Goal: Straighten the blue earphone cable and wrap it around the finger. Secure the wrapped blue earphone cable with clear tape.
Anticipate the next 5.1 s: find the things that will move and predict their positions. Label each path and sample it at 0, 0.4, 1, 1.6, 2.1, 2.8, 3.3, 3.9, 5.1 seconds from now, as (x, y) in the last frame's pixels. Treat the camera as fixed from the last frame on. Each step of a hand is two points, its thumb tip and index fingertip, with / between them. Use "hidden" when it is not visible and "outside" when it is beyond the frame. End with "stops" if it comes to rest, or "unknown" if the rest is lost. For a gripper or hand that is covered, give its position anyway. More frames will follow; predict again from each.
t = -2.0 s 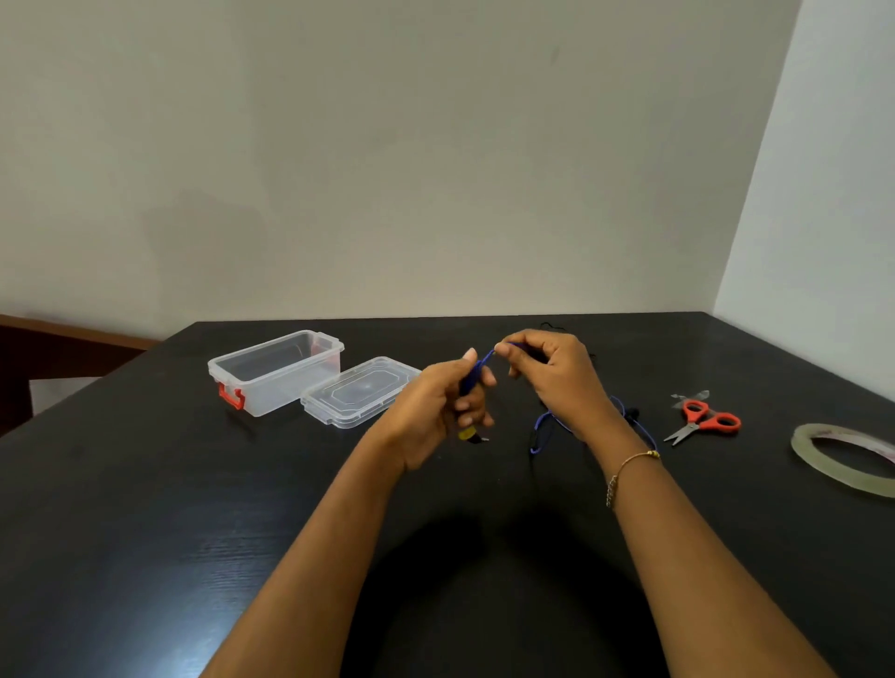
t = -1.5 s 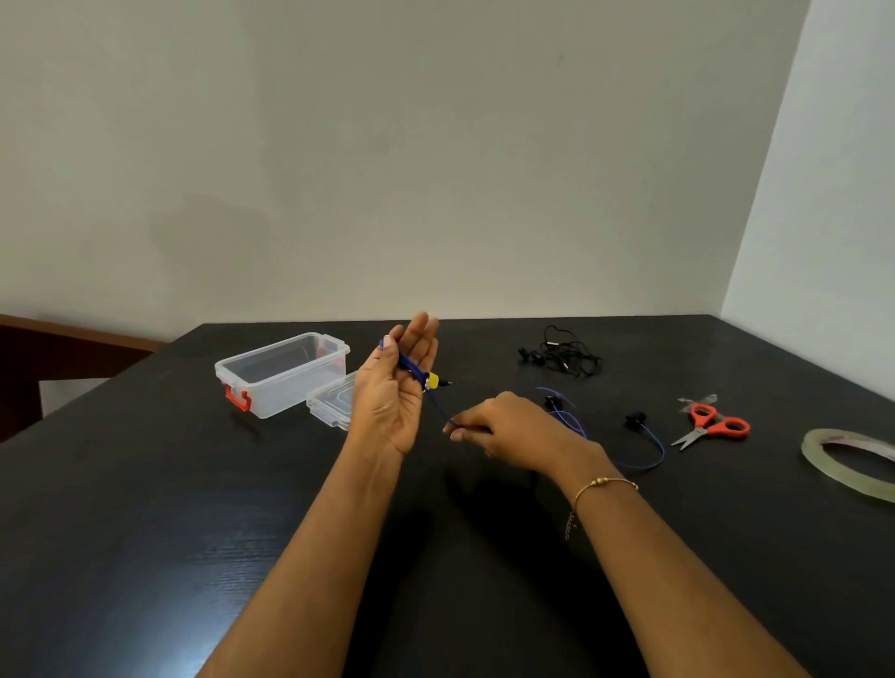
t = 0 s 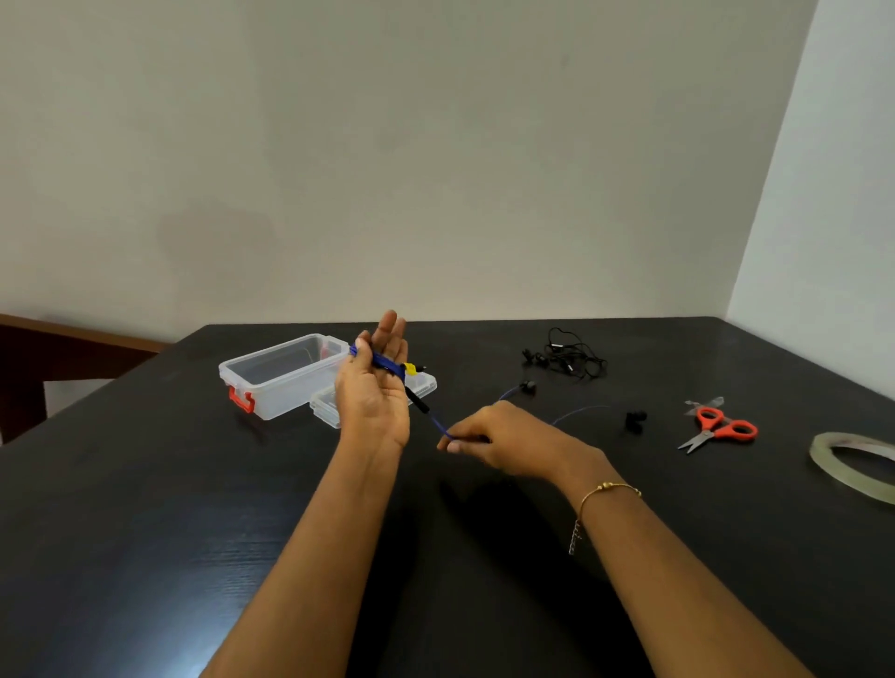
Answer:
blue earphones: (387, 363) (453, 365) (456, 376) (421, 357) (469, 409) (430, 371) (478, 363) (682, 381) (467, 367)
roll of clear tape: (861, 466) (861, 466) (861, 466) (861, 466) (861, 466) (861, 466) (861, 466) outside (524, 396)
left hand: (361, 342)/(370, 331) (466, 369)/(474, 388) (440, 334)/(457, 345) (432, 354)/(446, 348) (490, 379)/(502, 403) (414, 334)/(436, 323) (492, 357)/(511, 352) (697, 381)/(727, 381) (506, 354)/(496, 360)
right hand: (446, 443)/(433, 438) (482, 366)/(480, 370) (486, 375)/(481, 377) (463, 391)/(457, 390) (496, 359)/(485, 353) (451, 415)/(438, 413) (531, 378)/(524, 379) (809, 464)/(825, 446) (525, 361)/(516, 365)

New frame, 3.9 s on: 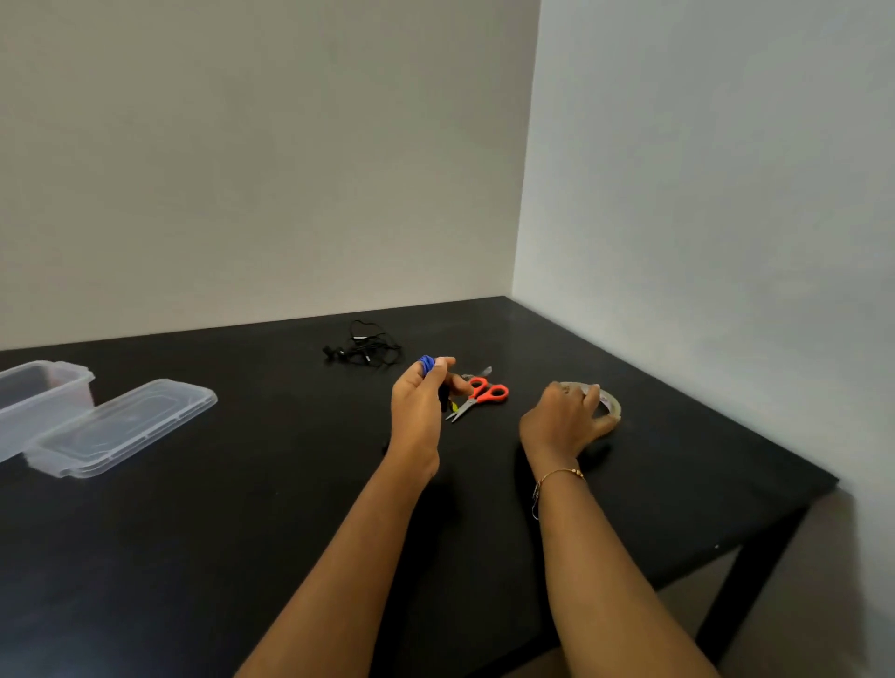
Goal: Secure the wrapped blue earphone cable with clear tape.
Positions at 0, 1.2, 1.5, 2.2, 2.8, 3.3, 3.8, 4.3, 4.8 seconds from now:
blue earphones: (427, 365) (217, 382) (238, 381) (266, 397) (272, 373) (279, 380) (265, 394) (218, 356) (233, 353)
roll of clear tape: (590, 407) (262, 405) (277, 414) (296, 446) (292, 449) (283, 433) (263, 456) (257, 480) (245, 472)
left hand: (439, 363)/(458, 360) (262, 361)/(252, 370) (278, 367)/(268, 372) (304, 395)/(304, 399) (329, 376)/(308, 363) (329, 388)/(307, 383) (320, 387)/(302, 405) (264, 334)/(240, 329) (280, 343)/(260, 323)
right hand: (539, 414)/(550, 397) (283, 367)/(276, 371) (293, 367)/(288, 368) (307, 326)/(304, 333) (332, 331)/(327, 339) (317, 333)/(316, 331) (303, 338)/(292, 329) (284, 339)/(275, 338) (288, 330)/(273, 334)

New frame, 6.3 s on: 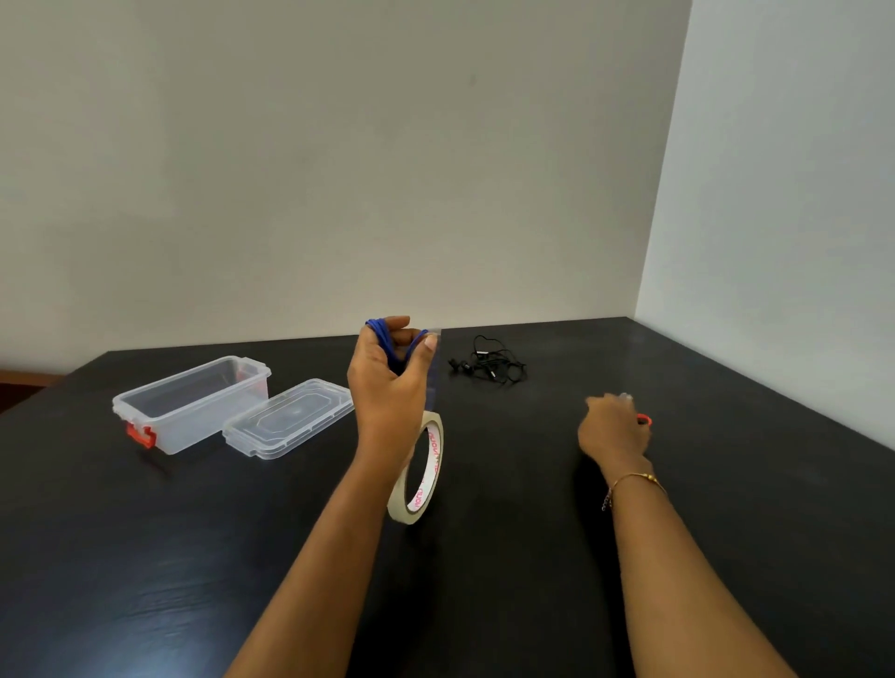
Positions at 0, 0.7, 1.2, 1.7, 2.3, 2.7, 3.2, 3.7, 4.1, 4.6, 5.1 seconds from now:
blue earphones: (389, 347) (382, 345) (378, 344) (372, 346) (362, 345) (374, 345) stops
orange-handled scissors: (642, 421) (541, 453) (511, 452) (522, 418) (479, 418) (457, 410) (462, 413) (477, 414) (465, 410) (462, 414) (467, 417)
left hand: (432, 334)/(409, 314) (427, 331)/(404, 314) (424, 331)/(400, 313) (418, 330)/(395, 313) (406, 329)/(383, 312) (419, 330)/(396, 314) (419, 330)/(396, 314) (416, 330)/(393, 314) (426, 331)/(403, 316) stops
right hand: (593, 421)/(588, 406) (550, 440)/(534, 443) (513, 446)/(514, 438) (526, 422)/(533, 434) (472, 443)/(453, 413) (451, 424)/(439, 399) (458, 428)/(445, 407) (472, 429)/(455, 405) (461, 423)/(447, 402) (462, 426)/(445, 405) (471, 432)/(452, 407)

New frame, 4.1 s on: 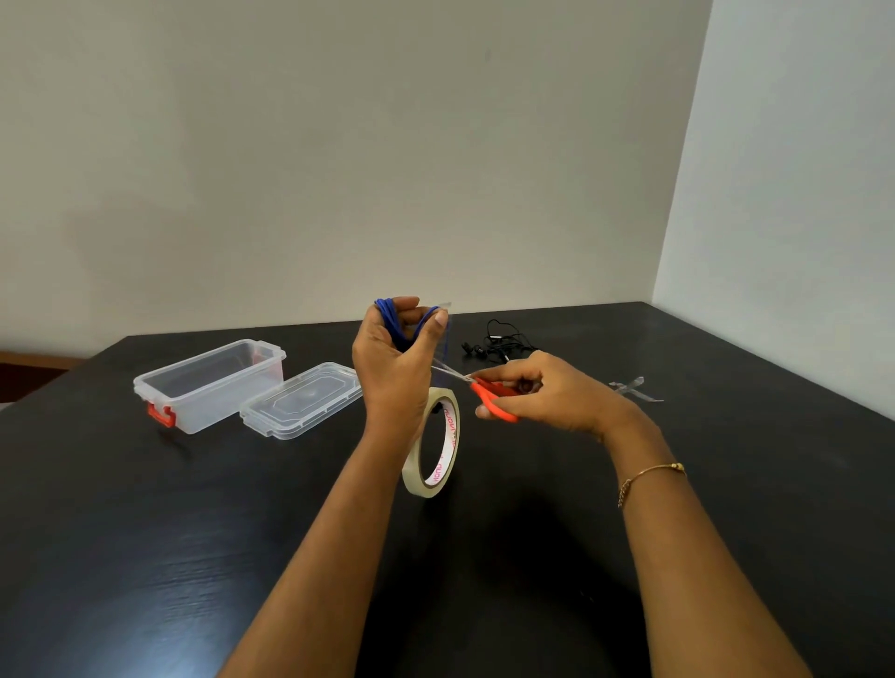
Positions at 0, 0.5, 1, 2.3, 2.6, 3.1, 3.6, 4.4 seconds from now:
orange-handled scissors: (481, 390) (479, 395) (483, 398) (498, 395) (528, 375) (568, 418) stops
right hand: (477, 404)/(462, 384) (478, 407)/(460, 386) (487, 413)/(467, 388) (496, 416)/(479, 390) (524, 400)/(525, 391) (570, 431)/(567, 427) (474, 375)/(442, 362) (467, 402)/(466, 400)

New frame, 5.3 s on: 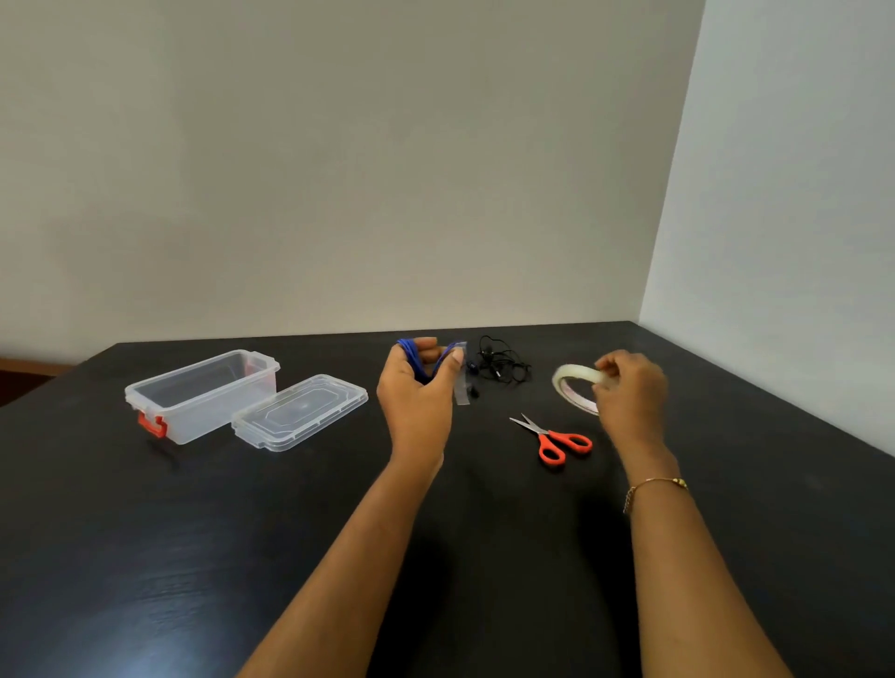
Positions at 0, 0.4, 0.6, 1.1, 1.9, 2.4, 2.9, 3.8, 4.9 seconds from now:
blue earphones: (415, 362) (417, 371) (413, 372) (405, 370) (435, 381) (441, 401) (467, 413) (458, 382) (455, 397)
roll of clear tape: (585, 389) (627, 407) (638, 415) stops
strip of clear tape: (460, 375) (461, 385) (458, 386) (451, 385) (479, 342) (484, 350) (515, 348) (497, 345) (482, 344)
left hand: (458, 345)/(437, 335) (459, 356)/(440, 347) (455, 358)/(436, 349) (447, 361)/(432, 352) (458, 375)/(469, 380) (468, 382)/(485, 383) (485, 374)/(490, 413) (440, 331)/(454, 345) (467, 380)/(463, 406)
right hand: (605, 384)/(599, 367) (635, 419)/(637, 404) (619, 398)/(616, 387) (450, 374)/(447, 367) (483, 345)/(474, 347) (489, 352)/(471, 361) (517, 354)/(503, 361) (499, 346)/(487, 355) (489, 344)/(476, 353)

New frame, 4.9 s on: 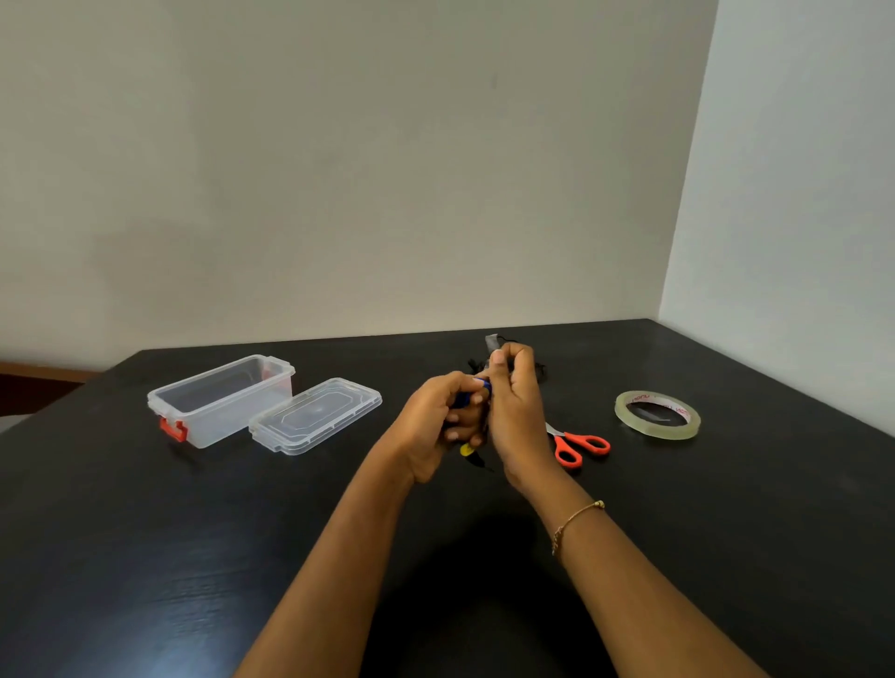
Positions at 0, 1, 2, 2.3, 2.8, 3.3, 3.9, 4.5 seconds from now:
blue earphones: (467, 400) (490, 394) (462, 417) stops
strip of clear tape: (494, 345) (509, 339) hidden hidden hidden hidden (476, 396) (471, 390)
left hand: (479, 382)/(475, 408) (478, 355)/(483, 391) (463, 367)/(463, 402) (466, 370)/(466, 405) (471, 380)/(467, 415) (467, 384)/(467, 414) (463, 383)/(462, 411) (461, 376)/(473, 404)
right hand: (501, 345)/(488, 354) (514, 342)/(506, 347) (460, 419)/(471, 422) (463, 406)/(478, 410) (458, 410)/(482, 399) (470, 406)/(471, 394) (475, 402)/(484, 401) (471, 401)/(471, 403)

